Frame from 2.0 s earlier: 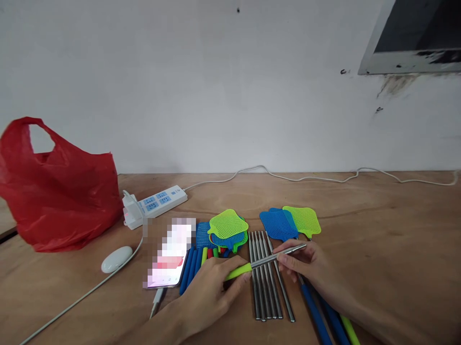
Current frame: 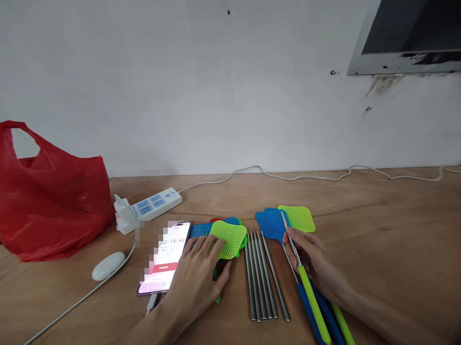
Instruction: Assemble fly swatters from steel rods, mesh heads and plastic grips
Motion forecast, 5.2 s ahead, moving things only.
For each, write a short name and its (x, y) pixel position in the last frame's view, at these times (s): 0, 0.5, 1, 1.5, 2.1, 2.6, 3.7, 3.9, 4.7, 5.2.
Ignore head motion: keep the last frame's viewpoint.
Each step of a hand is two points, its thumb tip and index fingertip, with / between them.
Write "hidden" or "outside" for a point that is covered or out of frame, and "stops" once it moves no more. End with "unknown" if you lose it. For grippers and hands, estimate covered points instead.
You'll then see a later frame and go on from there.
steel rod with lime grip: (301, 269) (301, 270) (301, 271) (311, 272) (319, 307) (318, 302) (319, 306) (316, 292) (245, 281) (244, 280)
lime mesh head: (228, 238) (230, 242) (233, 235) (230, 244) (228, 234) (228, 236) (234, 240) (247, 221) (299, 227) (300, 222)
left hand: (224, 258)/(227, 248) (213, 249)/(221, 247) (224, 244)/(219, 235) (224, 239)/(229, 231) (230, 246)/(225, 229) (232, 250)/(223, 234) (242, 258)/(228, 233) (228, 242)/(222, 224) (249, 281)/(248, 292) (249, 283)/(247, 290)
right hand: (286, 229)/(284, 244) (285, 230)/(283, 246) (284, 229)/(282, 248) (284, 231)/(283, 251) (273, 275)/(267, 293) (274, 269)/(267, 289) (271, 262)/(267, 281) (276, 243)/(274, 258) (271, 267)/(270, 282) (281, 264)/(272, 250)

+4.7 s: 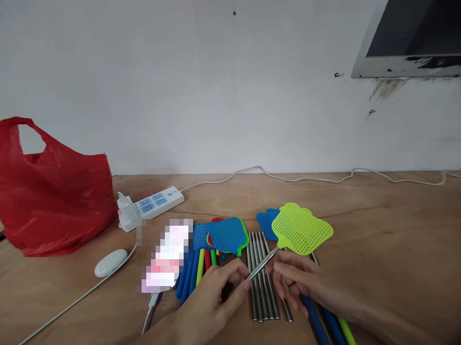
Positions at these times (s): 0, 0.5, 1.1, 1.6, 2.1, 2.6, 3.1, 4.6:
steel rod with lime grip: (247, 281) (246, 280) (251, 282) (230, 292) (220, 288) (218, 288) (236, 289) (311, 271)
lime mesh head: (302, 228) (302, 223) (318, 238) (333, 240) (328, 255) (333, 260) (319, 271) (274, 209)
left hand: (251, 281)/(249, 292) (250, 283)/(249, 290) (249, 287)/(243, 298) (234, 294)/(227, 300) (221, 294)/(211, 304) (209, 298)/(211, 304) (230, 298)/(229, 305) (215, 236)/(212, 245)
right hand: (273, 267)/(271, 282) (283, 265)/(274, 251) (277, 268)/(283, 271) (296, 261)/(298, 266) (320, 235)/(310, 235) (311, 251)/(307, 253) (298, 259)/(294, 254) (282, 235)/(289, 248)

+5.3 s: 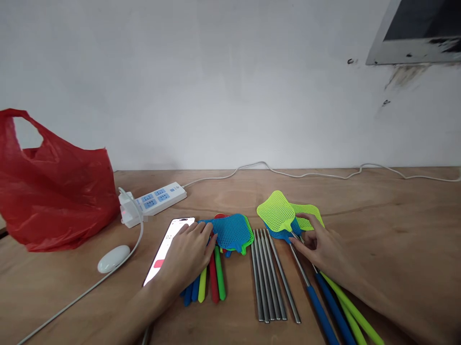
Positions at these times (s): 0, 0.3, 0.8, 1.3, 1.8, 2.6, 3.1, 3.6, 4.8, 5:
steel rod with lime grip: (321, 273) (320, 275) (329, 283) stops
lime mesh head: (276, 211) (276, 218) (296, 216) stops
blue plastic grip: (196, 283) (196, 283) (197, 280) (217, 269) (233, 270) (245, 281) (243, 268) (241, 280) stops
steel telescopic rod: (283, 276) (283, 276) (283, 276) (283, 276) (283, 276) (286, 272) (295, 244) (311, 248) (288, 257) (281, 261)
left hand: (215, 233)/(210, 239) (215, 234)/(210, 241) (220, 239)/(218, 244) (232, 269)/(238, 275) (237, 271)/(243, 256) (253, 288)/(255, 282) (246, 275)/(249, 274) (251, 280)/(251, 282) (254, 290)/(254, 287) (252, 286)/(252, 285)
right hand: (292, 236)/(294, 221) (293, 237)/(292, 218) (294, 236)/(290, 224) (288, 259)/(283, 261) (287, 267)/(289, 270) (288, 270)/(298, 278) (293, 240)/(298, 250) (307, 231)/(292, 248) (305, 237)/(299, 245) (297, 250)/(290, 252)

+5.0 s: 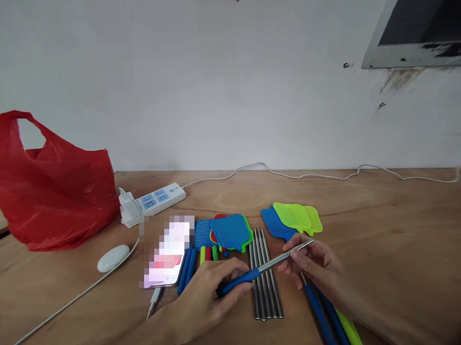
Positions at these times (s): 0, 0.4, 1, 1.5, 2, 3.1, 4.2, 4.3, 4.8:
blue plastic grip: (238, 282) (248, 288) (332, 310) (347, 312) (345, 311) (363, 327) (365, 326) (365, 326) (369, 330)
steel telescopic rod: (277, 260) (281, 259) (313, 256) (311, 256) (309, 257) (300, 292) (302, 290) (302, 290) (307, 293)
blue mesh head: (230, 231) (230, 231) (232, 241) (233, 242) (234, 244) (237, 245) (232, 248) (235, 251) (238, 251)
left hand: (249, 284)/(249, 283) (247, 276)/(250, 278) (236, 259)/(236, 237) (236, 259)/(227, 231) (242, 264)/(228, 229) (244, 268)/(231, 229) (227, 246)/(218, 225) (228, 249)/(219, 226) (233, 252)/(227, 226)
right hand: (292, 248)/(286, 251) (291, 246)/(285, 252) (301, 226)/(299, 248) (299, 226)/(303, 257) (298, 228)/(290, 240) (279, 276)/(278, 281) (280, 274)/(282, 278) (280, 275)/(283, 278) (279, 274)/(286, 280)

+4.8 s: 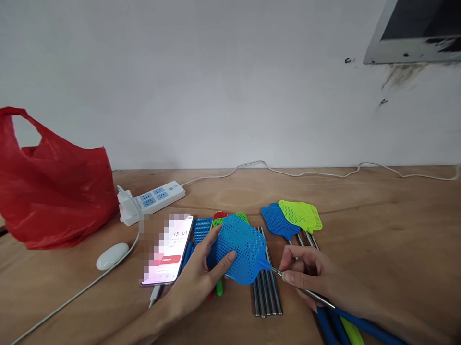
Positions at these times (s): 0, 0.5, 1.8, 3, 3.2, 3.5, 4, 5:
blue plastic grip: (369, 327) (293, 323) (227, 284) (211, 291) (203, 290) (198, 288) (193, 292) (222, 298)
steel telescopic rod: (307, 290) (291, 272) (263, 262) (264, 278) (261, 278) (258, 272) (258, 281) (261, 289)
blue mesh head: (238, 249) (287, 202) (309, 217) (346, 246) (347, 248) (344, 259) (347, 272) (335, 280)
left hand: (233, 250)/(226, 224) (223, 238)/(225, 252) (252, 275)/(249, 286) (230, 290)/(223, 294) (229, 290)/(219, 292) (217, 290)/(210, 290) (213, 294)/(209, 284) (242, 300)/(232, 304)
right hand: (279, 272)/(286, 277) (288, 243)/(285, 251) (285, 248)/(274, 243) (297, 275)/(310, 278) (298, 274)/(309, 279) (313, 236)/(307, 230) (328, 246)/(319, 248) (301, 251)/(300, 253)

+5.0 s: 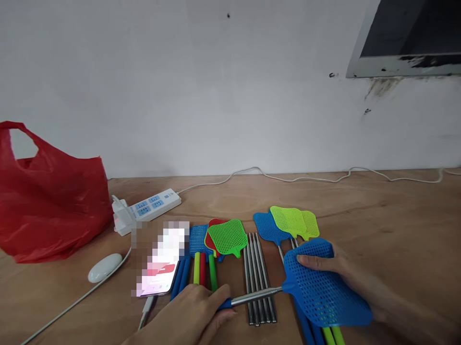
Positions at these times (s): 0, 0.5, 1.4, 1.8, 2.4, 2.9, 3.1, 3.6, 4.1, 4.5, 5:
steel rod with lime grip: (310, 285) (310, 285) (310, 285) (310, 285) (312, 285) (313, 285) (313, 284) (318, 284) (319, 282) (320, 281) (322, 280)
blue plastic grip: (216, 306) (224, 284) (295, 314) (293, 313) (294, 311) (301, 317) (302, 316) (305, 312) (300, 309) (301, 308) (331, 304)
steel telescopic rod: (255, 295) (261, 270) (283, 267) (278, 265) (282, 260) (286, 266) (286, 264) (284, 258) (293, 255) (294, 254) (303, 253)
blue mesh head: (325, 284) (324, 253) (270, 216) (262, 222) (268, 221) (270, 224) (270, 221) (270, 219) (290, 218) (290, 218) (283, 211)
blue fly swatter: (292, 287) (292, 287) (292, 287) (292, 287) (292, 286) (296, 287) (296, 286) (299, 284) (300, 282) stops
blue fly swatter: (303, 287) (303, 287) (303, 287) (303, 287) (303, 287) (306, 287) (306, 286) (309, 285) (311, 283) stops
left hand: (235, 307)/(226, 312) (226, 288)/(222, 298) (246, 286)/(232, 306) (242, 290)/(229, 309) (242, 290)/(229, 307) (242, 289)/(230, 307) (242, 290)/(229, 308) (241, 288)/(229, 306) (241, 290)/(229, 307) stops
right hand: (292, 256)/(293, 258) (308, 223)/(300, 233) (274, 240)/(286, 257) (278, 246)/(279, 249) (280, 255)/(278, 251) (284, 266)/(275, 255) (284, 261)/(278, 255) (282, 251)/(285, 236) (287, 249)/(288, 241) (287, 247)/(291, 247) (297, 242)/(288, 235)

